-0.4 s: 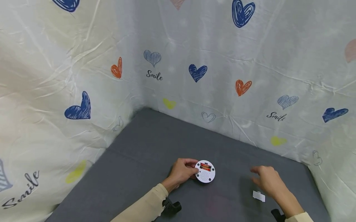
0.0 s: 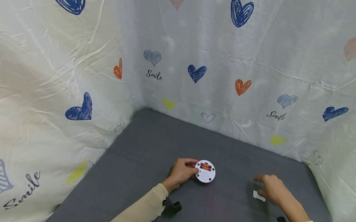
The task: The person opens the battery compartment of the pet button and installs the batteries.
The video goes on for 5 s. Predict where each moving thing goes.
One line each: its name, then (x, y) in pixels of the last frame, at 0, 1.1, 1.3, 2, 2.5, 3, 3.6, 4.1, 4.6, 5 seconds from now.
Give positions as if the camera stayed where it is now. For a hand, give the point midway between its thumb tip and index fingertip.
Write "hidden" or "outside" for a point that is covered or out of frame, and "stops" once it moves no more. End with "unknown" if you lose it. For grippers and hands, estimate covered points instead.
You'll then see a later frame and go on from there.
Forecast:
small white battery cover: (259, 196) (257, 191) (252, 181) (225, 162) (208, 164) stops
right hand: (242, 184) (242, 189) (236, 180) (213, 160) (196, 162) (193, 164) (193, 163) (197, 159) (196, 162) (195, 163)

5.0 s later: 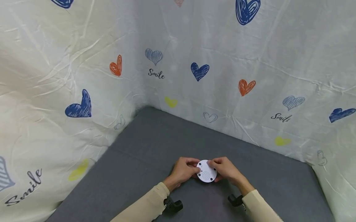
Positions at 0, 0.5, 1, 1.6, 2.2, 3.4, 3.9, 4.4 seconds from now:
left hand: (190, 165) (190, 168) (189, 168) (190, 167) (192, 162) (189, 168) (186, 173) (186, 174)
right hand: (196, 163) (197, 163) (206, 168) (201, 173) (205, 168) (207, 174) (205, 178) (204, 179)

